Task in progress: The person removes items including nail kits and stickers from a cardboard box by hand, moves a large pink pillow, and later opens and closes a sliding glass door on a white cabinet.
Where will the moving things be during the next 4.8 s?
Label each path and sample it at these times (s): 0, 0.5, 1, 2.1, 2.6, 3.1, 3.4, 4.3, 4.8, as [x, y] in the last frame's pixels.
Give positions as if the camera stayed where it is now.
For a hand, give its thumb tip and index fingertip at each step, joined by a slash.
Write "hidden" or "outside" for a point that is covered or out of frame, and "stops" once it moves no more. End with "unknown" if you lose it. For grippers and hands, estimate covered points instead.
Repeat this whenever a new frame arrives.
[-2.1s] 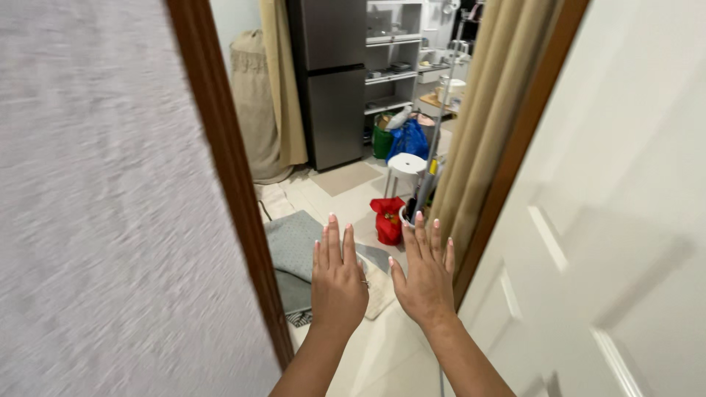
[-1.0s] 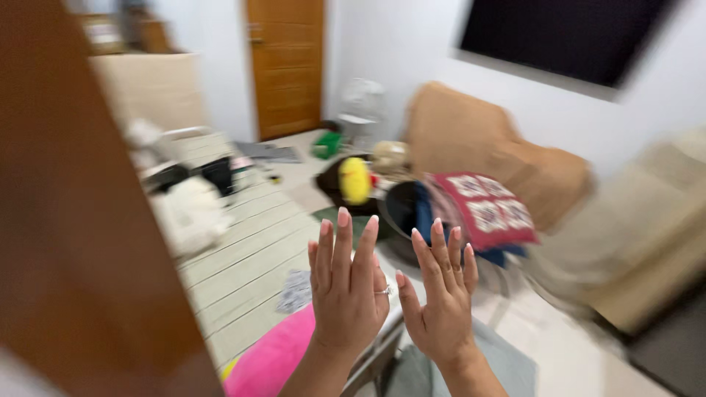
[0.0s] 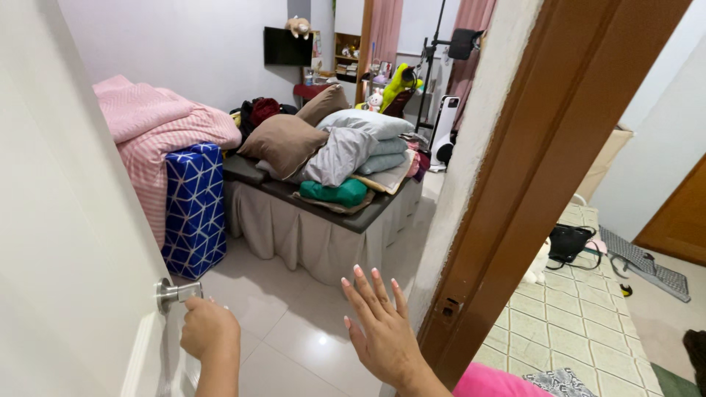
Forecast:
white panel door: [72, 243] [127, 225] [207, 233] [269, 281] outside stops
large pink plush pillow: [496, 384] [496, 384] [496, 384] [496, 384] [496, 384] outside outside outside outside
left hand: [213, 300]/[202, 312] [286, 305]/[276, 311] [330, 313]/[321, 322] [444, 389]/[419, 368] outside outside outside outside outside
right hand: [351, 320]/[348, 281] [368, 337]/[366, 294] [451, 384]/[457, 338] outside/[488, 388] outside outside outside outside outside

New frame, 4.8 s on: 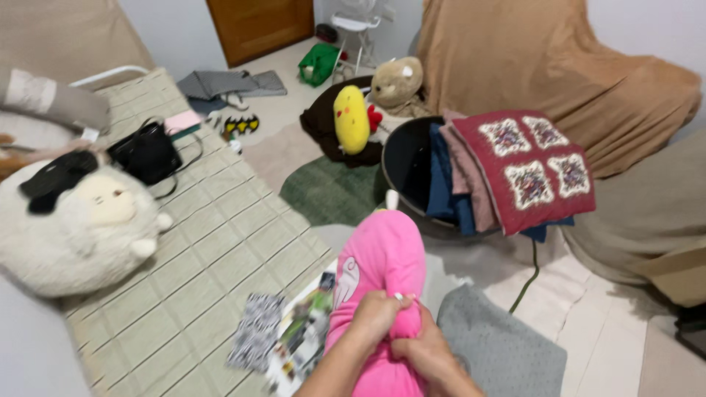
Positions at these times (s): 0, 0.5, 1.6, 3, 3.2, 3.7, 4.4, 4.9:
large pink plush pillow: [381, 303] [640, 264] [361, 134] [52, 173] [22, 188] outside outside [46, 239]
round white sheep plush: [77, 226] [77, 226] [77, 226] [77, 226] [77, 226] [77, 226] outside outside
black patterned cloth: [57, 179] [57, 179] [57, 179] [57, 179] [57, 179] outside outside outside
left hand: [408, 292]/[409, 297] [293, 205]/[284, 212] [338, 162]/[312, 104] [35, 159]/[47, 169] [5, 171]/[21, 179] outside outside [0, 211]/[19, 213]
right hand: [393, 346]/[402, 300] [541, 288]/[539, 286] [387, 136]/[370, 139] outside/[2, 109] outside outside outside outside

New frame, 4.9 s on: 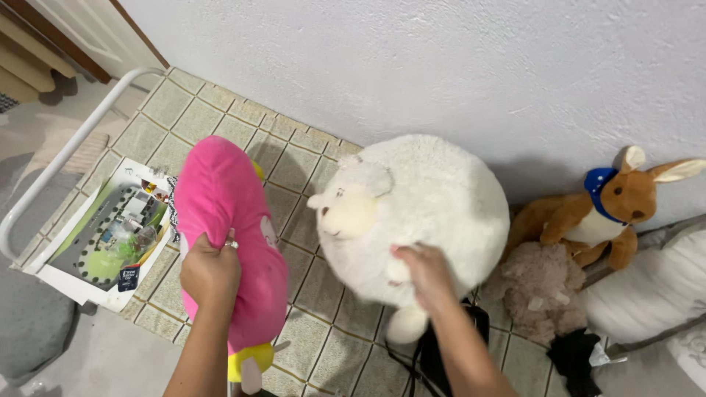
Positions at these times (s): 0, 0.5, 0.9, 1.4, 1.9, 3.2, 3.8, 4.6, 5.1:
round white sheep plush: [414, 221] [369, 305] [365, 304] [329, 220] stops
small plastic bag with green contents: [130, 243] [130, 243] [130, 243] [130, 243] [130, 243] [130, 243] [118, 235] [108, 213] [108, 213]
left hand: [234, 238]/[225, 247] [316, 307]/[293, 264] [300, 301]/[285, 273] [342, 268]/[325, 228] [341, 252]/[332, 223] [134, 276]/[139, 262] [108, 240]/[109, 233] [90, 231]/[89, 224] [98, 238]/[96, 237]
right hand: [398, 255]/[402, 255] [332, 327]/[336, 304] [375, 218]/[387, 223] [405, 215]/[417, 209] [371, 169]/[378, 166] [132, 264]/[127, 248] [130, 240]/[125, 229] [167, 183]/[160, 170] [115, 233]/[105, 219]

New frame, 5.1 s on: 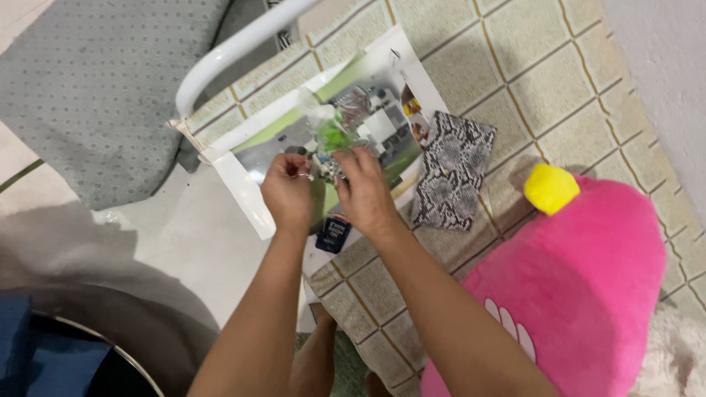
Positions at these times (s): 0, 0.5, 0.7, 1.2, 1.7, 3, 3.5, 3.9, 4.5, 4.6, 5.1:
large pink plush pillow: [574, 303] [574, 303] outside [531, 341] [518, 327] [568, 363] [538, 342] outside outside outside outside
round white sheep plush: [675, 358] [675, 358] [675, 358] outside outside outside outside outside outside stops
left hand: [307, 164]/[304, 161] [429, 219]/[431, 185] [543, 338]/[497, 271] [495, 370]/[456, 338] [480, 360]/[439, 336] outside/[584, 378] [541, 383]/[531, 358] outside outside outside outside
right hand: [341, 177]/[341, 148] [476, 237]/[506, 186] [585, 342]/[652, 312] outside outside outside outside outside outside outside outside

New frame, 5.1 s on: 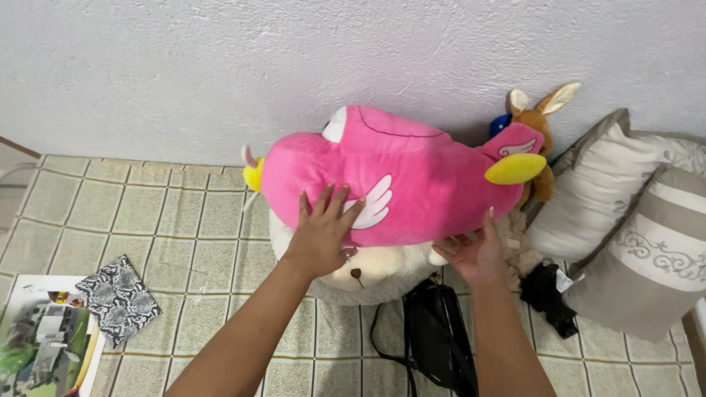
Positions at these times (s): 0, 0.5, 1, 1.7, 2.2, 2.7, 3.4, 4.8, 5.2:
large pink plush pillow: [392, 179] [395, 208] [388, 171] [397, 158] [432, 158] [432, 158] hidden hidden hidden
clear plastic wrapper: hidden hidden hidden [195, 302] [195, 302] [195, 302] [155, 287] [48, 385] hidden
left hand: [354, 254]/[362, 199] [314, 195]/[260, 174] [320, 189]/[279, 183] [320, 178]/[285, 161] [315, 260]/[298, 237] [174, 387]/[178, 370] [141, 341]/[143, 349] [51, 394]/outside outside
right hand: [489, 210]/[465, 212] [455, 242]/[462, 223] [458, 172]/[472, 163] [368, 154]/[370, 150] [324, 260]/[325, 254] [231, 318]/[235, 307] [175, 296]/[176, 298] [72, 360]/[75, 359] [118, 309]/[120, 310]

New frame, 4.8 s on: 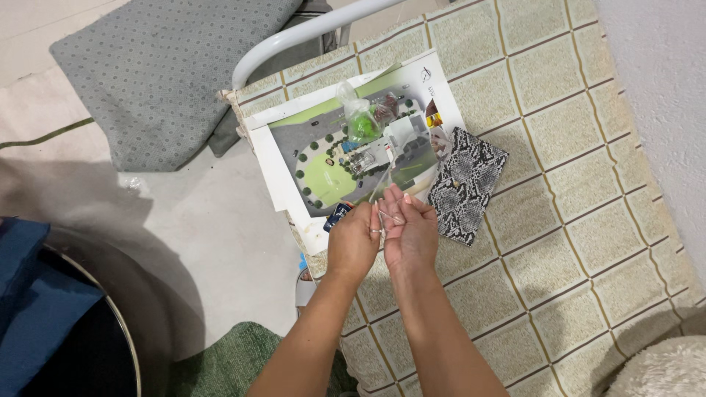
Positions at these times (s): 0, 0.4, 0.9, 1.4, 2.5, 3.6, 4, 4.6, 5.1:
snakeskin-pattern wallet: [467, 184] [467, 184] [466, 179] [537, 166] [529, 184] stops
dark blue No More Nails packet: [336, 216] [336, 216] [336, 216] [336, 216] [336, 216] [344, 229] [344, 227] [351, 227] [361, 206]
small silver strip: [390, 187] [390, 187] [390, 187] [390, 187] [390, 187] [390, 187] [391, 187] [402, 161] [385, 166]
left hand: [375, 208]/[370, 217] [339, 197]/[342, 213] [350, 215]/[360, 211] [332, 196]/[347, 206] [320, 184]/[323, 205] [324, 204]/[307, 199] [329, 207]/[320, 208] [340, 206]/[342, 200] [362, 178]/[365, 188]
right hand: [407, 197]/[410, 200] [474, 202]/[468, 201] [415, 217]/[482, 202] [534, 226]/[544, 202] [434, 192]/[441, 168] [349, 224]/[361, 214] [389, 197]/[403, 195] [404, 167]/[409, 155] [386, 182]/[390, 179]

